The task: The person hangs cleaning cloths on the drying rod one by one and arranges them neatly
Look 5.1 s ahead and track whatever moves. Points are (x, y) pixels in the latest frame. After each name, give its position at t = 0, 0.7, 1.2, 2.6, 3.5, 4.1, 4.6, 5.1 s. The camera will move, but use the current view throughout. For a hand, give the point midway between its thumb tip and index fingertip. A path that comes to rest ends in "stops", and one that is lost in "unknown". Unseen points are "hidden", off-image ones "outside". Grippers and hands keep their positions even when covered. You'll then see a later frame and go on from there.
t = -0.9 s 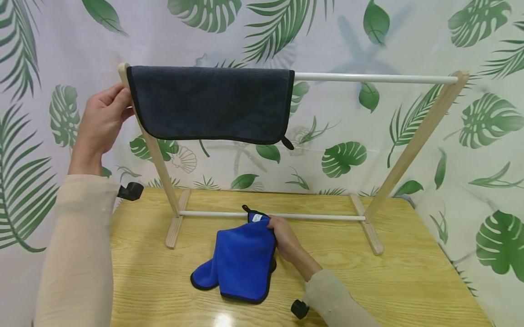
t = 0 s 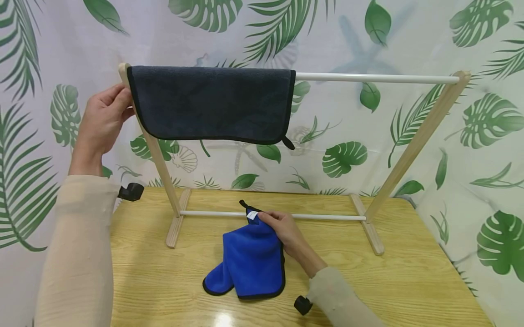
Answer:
blue cleaning cloth with black trim: (253, 258) (260, 251) (285, 234) (373, 153) (383, 135) (372, 132) stops
right hand: (266, 211) (281, 201) (299, 185) (397, 77) (404, 60) (404, 68) (405, 73) (404, 74)

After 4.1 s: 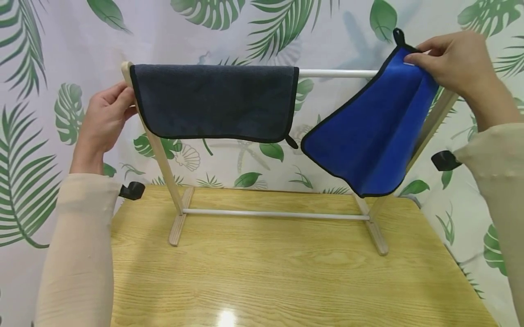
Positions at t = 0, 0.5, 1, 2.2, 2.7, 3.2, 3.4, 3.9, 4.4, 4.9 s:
blue cleaning cloth with black trim: (377, 130) (377, 131) (377, 131) (376, 131) (375, 131) (376, 132) (376, 132) (376, 132) (365, 135) (355, 126)
left hand: (161, 95) (159, 91) (161, 88) (294, 160) (302, 157) (308, 155) (313, 157) (321, 162) (312, 150) (307, 104)
right hand: (410, 65) (410, 69) (409, 71) (409, 72) (409, 72) (410, 72) (410, 72) (411, 71) (415, 71) (418, 72)

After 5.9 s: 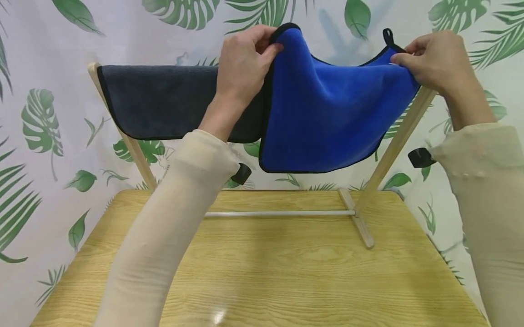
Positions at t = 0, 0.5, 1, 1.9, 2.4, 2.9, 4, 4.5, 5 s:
blue cleaning cloth with black trim: (332, 111) (332, 111) (333, 112) (338, 108) (342, 106) (342, 105) (344, 101) stops
left hand: (288, 52) (278, 59) (278, 65) (285, 73) (282, 67) (286, 77) (287, 78) (286, 76) (284, 73)
right hand: (396, 68) (397, 65) (398, 65) (394, 75) (397, 70) (398, 71) (404, 71) (411, 72) (408, 77)

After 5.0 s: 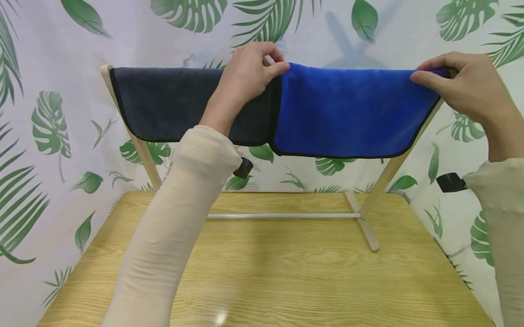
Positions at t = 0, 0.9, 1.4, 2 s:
right hand: (415, 79) (421, 79) (422, 78) (427, 78)

